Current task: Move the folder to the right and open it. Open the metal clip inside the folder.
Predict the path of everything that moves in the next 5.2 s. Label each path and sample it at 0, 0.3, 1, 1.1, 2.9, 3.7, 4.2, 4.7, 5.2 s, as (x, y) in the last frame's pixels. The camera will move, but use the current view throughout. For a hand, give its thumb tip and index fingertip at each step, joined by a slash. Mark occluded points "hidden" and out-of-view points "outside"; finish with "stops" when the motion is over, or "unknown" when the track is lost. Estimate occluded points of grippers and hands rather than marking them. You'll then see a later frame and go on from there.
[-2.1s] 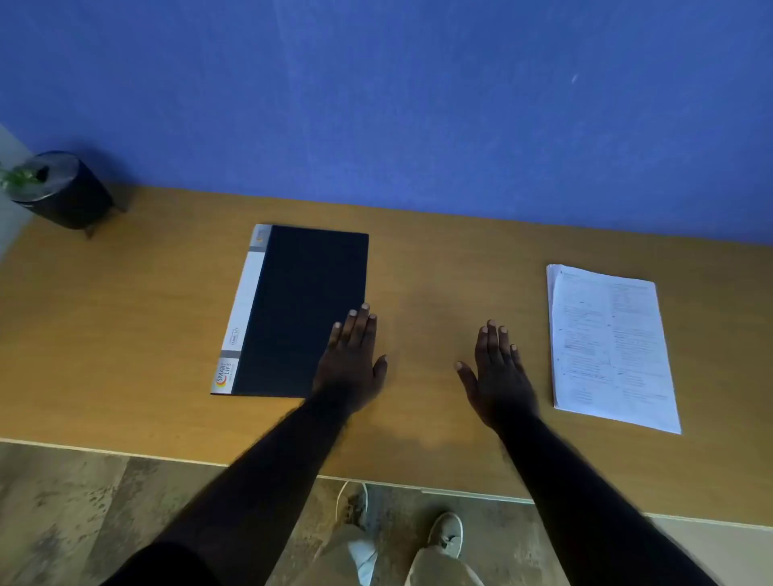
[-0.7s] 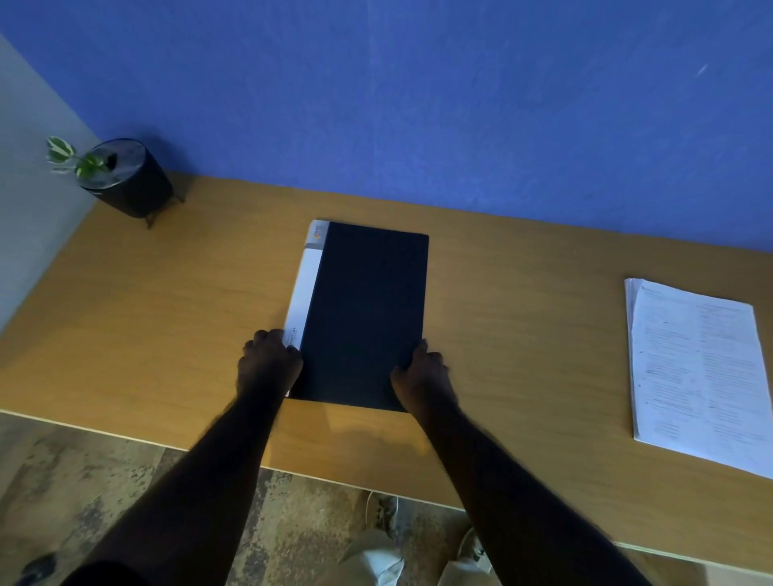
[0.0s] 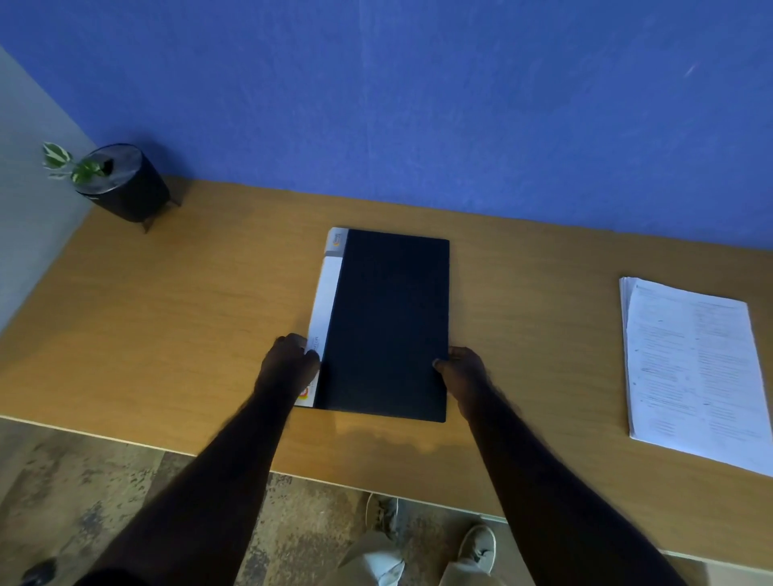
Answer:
black folder with white spine and metal clip: (380, 323) (432, 331) (523, 351) (526, 345) (432, 340) stops
left hand: (313, 355)/(308, 350) (363, 361)/(358, 354) (440, 379)/(435, 374) (441, 370)/(435, 366) (309, 347)/(287, 345) (440, 349)/(416, 307) (444, 350)/(416, 306) (453, 317)/(441, 329) (446, 302)/(446, 301)
right hand: (437, 362)/(435, 357) (494, 376)/(487, 369) (603, 367)/(590, 383) (616, 348)/(594, 367) (513, 435)/(542, 386) stops

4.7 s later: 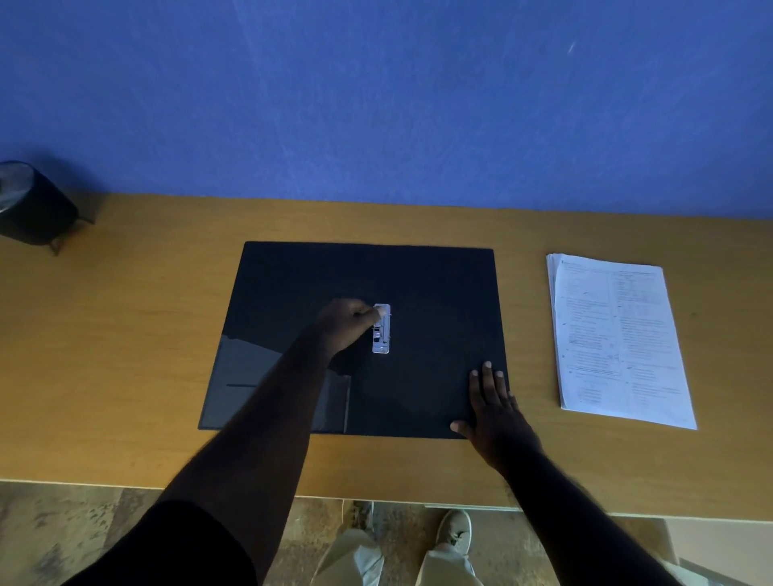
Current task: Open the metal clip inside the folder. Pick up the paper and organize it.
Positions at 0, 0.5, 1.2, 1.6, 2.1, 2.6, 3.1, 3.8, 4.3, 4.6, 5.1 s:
stack of printed white papers: (618, 338) (618, 338) (618, 338) (618, 338) (618, 338) (618, 338) (617, 339) (624, 332) (637, 320) (673, 301) (666, 309)
left hand: (381, 311)/(373, 324) (374, 296)/(375, 295) (372, 287)/(367, 272) (417, 310)/(400, 270) (525, 349)/(511, 304) (578, 374)/(558, 348) (585, 373)/(565, 355) (570, 344)/(570, 338) (588, 305)/(585, 291) (599, 287)/(598, 275) (589, 298)/(593, 285)
right hand: (452, 422)/(476, 370) (451, 421)/(477, 369) (451, 421)/(477, 369) (467, 398)/(492, 354) (562, 389)/(594, 352) (660, 401)/(701, 387) (673, 406)/(687, 395) (678, 398)/(675, 391) (695, 373)/(681, 352) (731, 344)/(734, 319) (708, 342)/(722, 309)

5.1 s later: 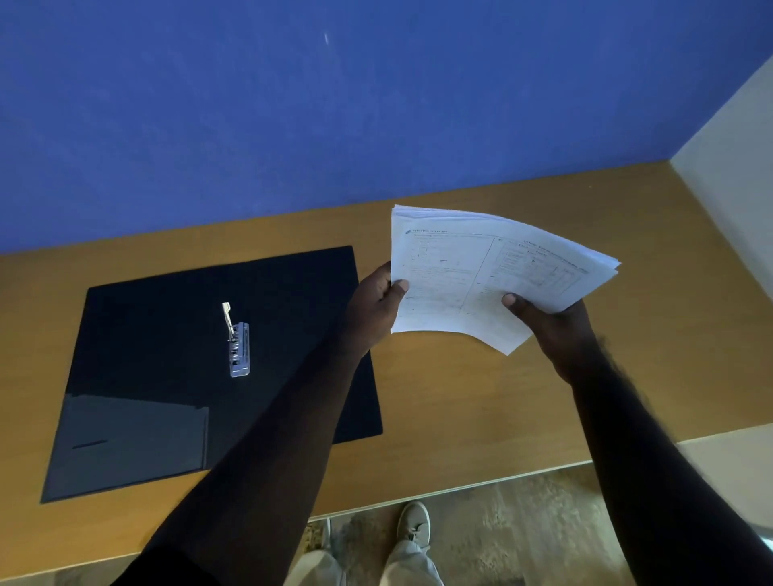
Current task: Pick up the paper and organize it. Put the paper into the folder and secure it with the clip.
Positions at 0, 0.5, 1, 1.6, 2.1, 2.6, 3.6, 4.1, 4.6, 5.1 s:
stack of printed white papers: (483, 275) (464, 284) (370, 351) (321, 339) (309, 336) (310, 332) (299, 341) stops
left hand: (403, 280)/(411, 266) (394, 281)/(405, 277) (311, 345)/(316, 348) (204, 336)/(218, 334) (217, 318)/(227, 319) (224, 315)/(233, 319) (217, 307)/(229, 325) (214, 315)/(230, 332) (220, 333)/(226, 337) (229, 352)/(215, 372)
right hand: (508, 301)/(518, 267) (494, 294)/(498, 281) (415, 356)/(407, 346) (365, 353)/(360, 343) (353, 348)/(347, 339) (352, 344)/(348, 337) (334, 350)/(344, 328) (339, 343)/(341, 328) (345, 346)/(349, 318) (302, 406)/(296, 350)

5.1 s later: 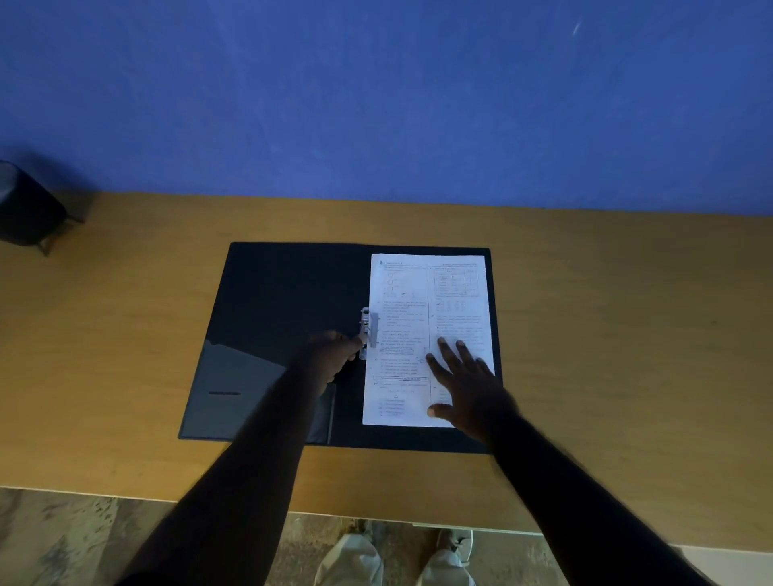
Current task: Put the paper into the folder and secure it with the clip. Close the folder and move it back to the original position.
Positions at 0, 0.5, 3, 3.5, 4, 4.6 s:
black folder with white spine and metal clip: (350, 341) (350, 341) (355, 345) (427, 345) stops
left hand: (366, 335)/(352, 352) (367, 349)/(351, 366) (228, 409)/(237, 396) (501, 412)/(488, 395) (532, 422)/(504, 390) (381, 409)/(358, 383)
right hand: (429, 407)/(430, 348) (431, 409)/(429, 351) (457, 459)/(470, 407) (459, 442)/(462, 396) (548, 444)/(534, 407) (491, 435)/(512, 395)

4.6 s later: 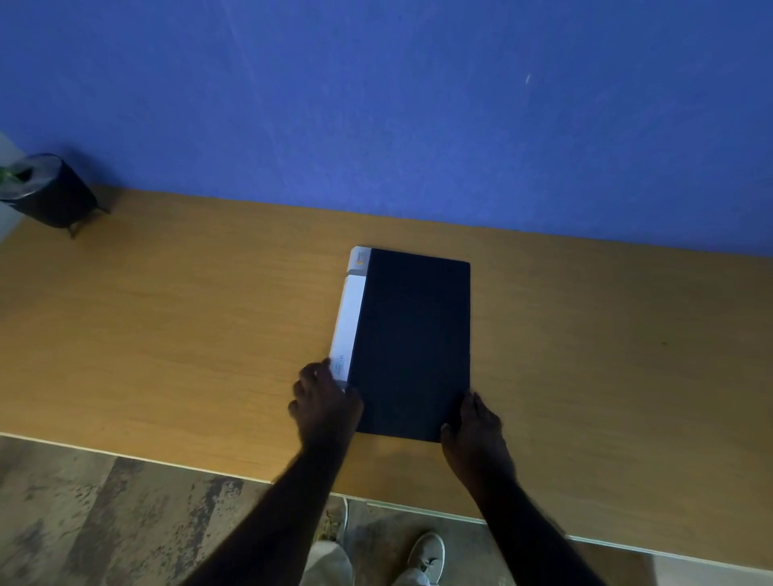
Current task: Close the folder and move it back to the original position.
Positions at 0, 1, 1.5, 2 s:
black folder with white spine and metal clip: (403, 342) (316, 322) (240, 303) (217, 297)
left hand: (348, 391)/(330, 368) (238, 374)/(251, 366) (159, 357)/(173, 350) (137, 348)/(151, 342)
right hand: (445, 424)/(470, 391) (348, 391)/(375, 366) (268, 374)/(291, 344) (236, 373)/(265, 342)

